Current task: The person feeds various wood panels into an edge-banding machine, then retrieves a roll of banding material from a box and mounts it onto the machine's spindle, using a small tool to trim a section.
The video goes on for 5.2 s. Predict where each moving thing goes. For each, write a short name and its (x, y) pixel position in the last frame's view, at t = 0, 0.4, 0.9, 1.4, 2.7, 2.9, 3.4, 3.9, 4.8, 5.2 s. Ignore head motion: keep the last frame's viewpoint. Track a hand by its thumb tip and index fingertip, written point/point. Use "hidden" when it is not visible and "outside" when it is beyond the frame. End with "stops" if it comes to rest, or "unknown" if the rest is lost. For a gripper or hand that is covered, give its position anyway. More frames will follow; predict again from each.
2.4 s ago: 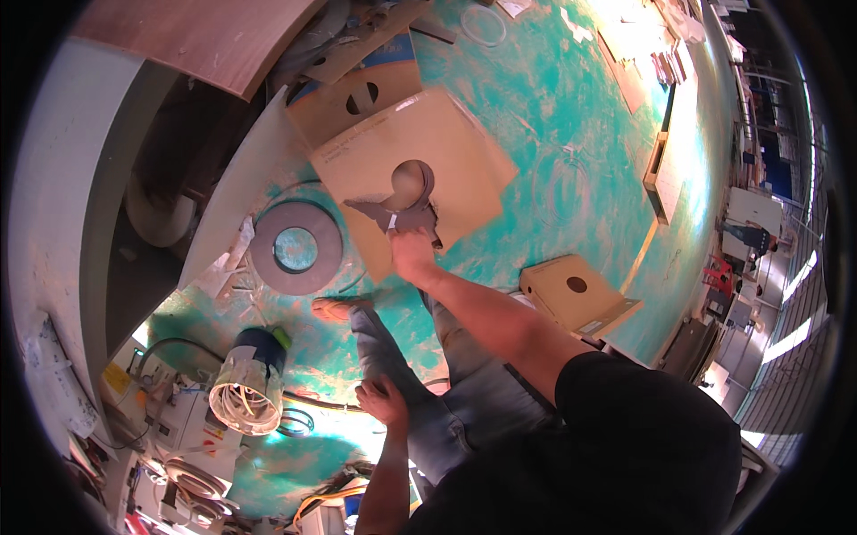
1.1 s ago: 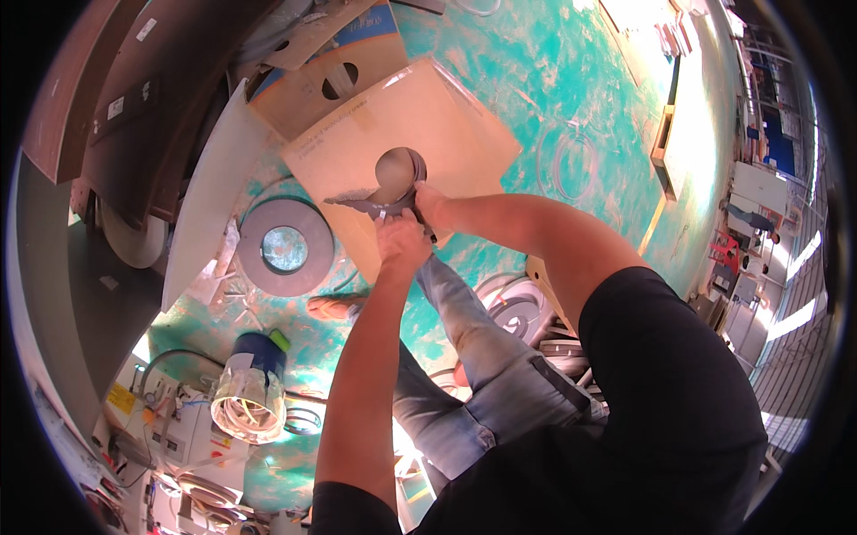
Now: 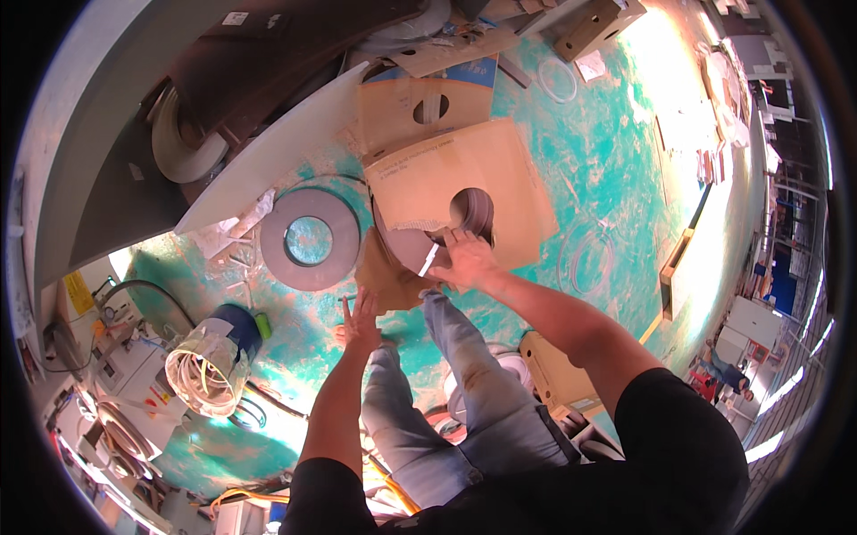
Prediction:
brown edge-banding roll: (418, 245) (419, 255) (402, 262) (310, 369) outside outside outside (339, 515) (367, 512) outside
white tape strip: (428, 259) (423, 255) (416, 249) (362, 324) outside outside (280, 522) (305, 504) (335, 478) (377, 502)
left hand: (378, 329)/(374, 294) (397, 319)/(401, 293) (379, 335)/(384, 305) (378, 411)/(368, 395) outside/(346, 520) (347, 511)/(351, 498) (286, 528)/(310, 511) (323, 472)/(335, 477) (370, 499)/(375, 499) (379, 517)/(403, 511)
right hand: (438, 274)/(452, 233) (414, 269)/(432, 229) (406, 303)/(412, 259) (357, 407)/(357, 347) outside outside outside/(263, 518) (380, 394)/(378, 378) (511, 450)/(499, 457) (513, 451)/(513, 450)

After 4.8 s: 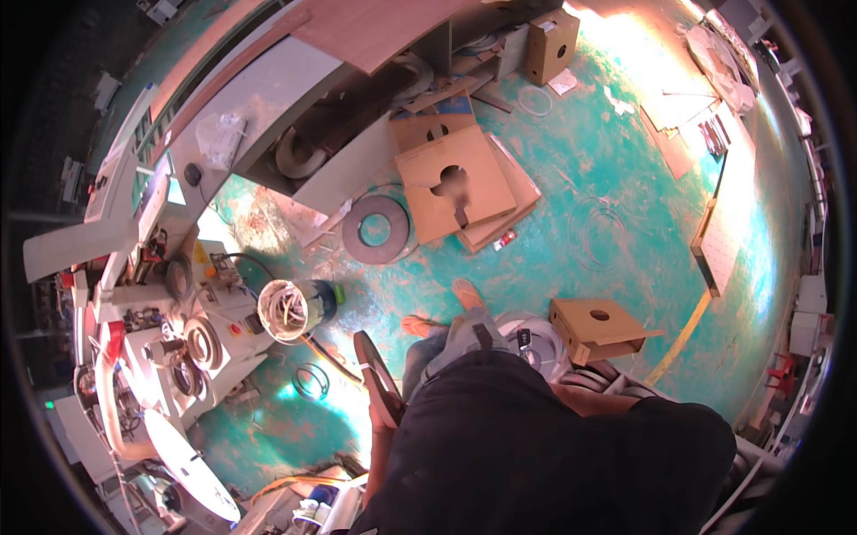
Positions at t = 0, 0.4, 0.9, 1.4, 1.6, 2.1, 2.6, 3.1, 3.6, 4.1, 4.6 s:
brown edge-banding roll: (379, 379) (394, 399) (334, 491) outside outside (180, 485) (184, 466) (177, 482) (179, 483) (182, 467) (185, 461)
red utility knife: hidden hidden hidden (334, 343) (289, 370) (252, 389) (231, 454) (198, 439) (198, 444) (192, 453) (167, 449)
white tape strip: (366, 365) (393, 388) (318, 493) outside (201, 534) (163, 463) (168, 439) (167, 463) (169, 466) (165, 444) (166, 442)
white tape strip: hidden hidden hidden (270, 527) (225, 530) (207, 510) (193, 493) (183, 502) (185, 500) (189, 486) (193, 483)
left hand: (390, 395)/(395, 399) (392, 407)/(416, 412) (342, 495)/(352, 493) outside outside/(213, 533) (165, 475)/(173, 469) (169, 450)/(176, 446) (170, 474)/(174, 470) (171, 475)/(178, 474) (180, 452)/(173, 457) (198, 456)/(186, 457)
right hand: (526, 372)/(519, 388) (515, 351)/(520, 360) (414, 366)/(424, 367) (332, 339)/(339, 343) (287, 365)/(292, 369) (250, 388)/(255, 390) (230, 460)/(233, 451) (200, 445)/(201, 438) (199, 450)/(200, 442) (194, 460)/(194, 451) (166, 452)/(174, 449)

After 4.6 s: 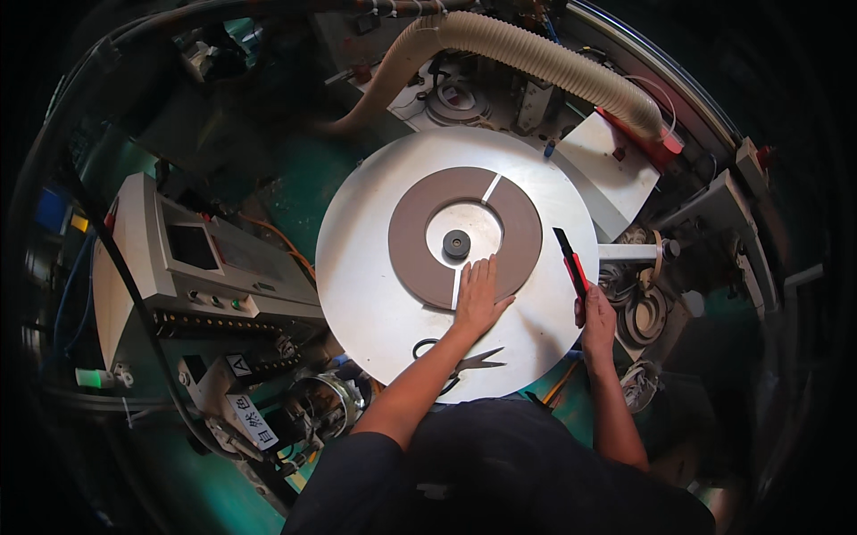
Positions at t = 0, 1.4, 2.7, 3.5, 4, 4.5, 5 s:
brown edge-banding roll: (465, 237) (442, 241) stops
red utility knife: (576, 274) (520, 198) (451, 273) (429, 243) (527, 294) (562, 446) (563, 458)
white tape strip: (455, 288) (414, 284) (414, 284) (410, 285) (379, 298) (360, 276) (397, 226)
left hand: (511, 299)/(489, 256) (487, 301)/(471, 263) (417, 299)/(407, 294) (413, 296)/(407, 294) (410, 302)/(403, 302) (369, 285)/(365, 285) (393, 237)/(389, 238)
right hand: (588, 288)/(572, 289) (531, 200)/(525, 187) (471, 276)/(464, 263) (454, 249)/(450, 241) (530, 309)/(522, 307) (561, 459)/(565, 432) (544, 483)/(548, 469)

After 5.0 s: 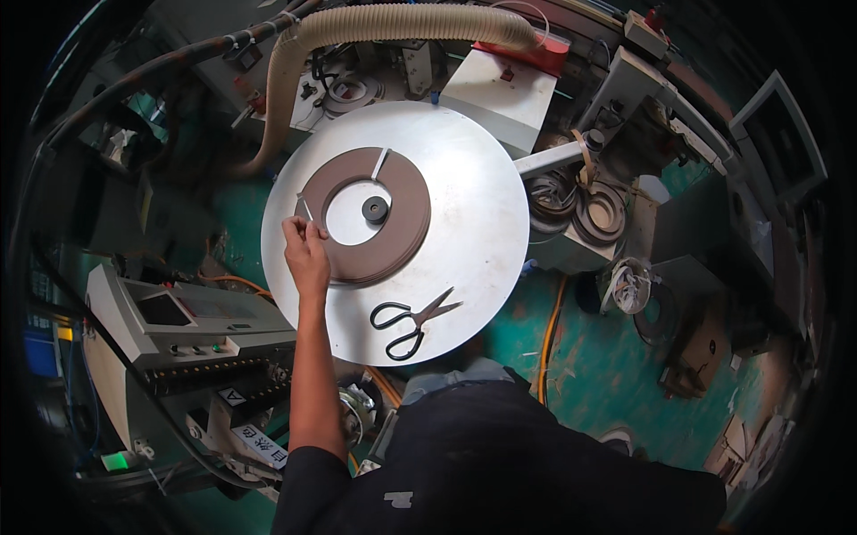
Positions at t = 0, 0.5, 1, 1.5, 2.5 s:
white tape strip: (379, 163) (368, 158) (350, 144) (633, 228) hidden
white tape strip: (305, 209) (363, 152) (360, 137) (638, 230) hidden
left hand: (311, 223)/(309, 225) (375, 164)/(362, 155) (349, 149)/(350, 146) (628, 234)/(623, 229) (303, 251)/(305, 252)
right hand: (568, 410)/(567, 396) (573, 396)/(574, 383) (466, 456)/(464, 452) (473, 450)/(463, 445) (487, 440)/(486, 443)

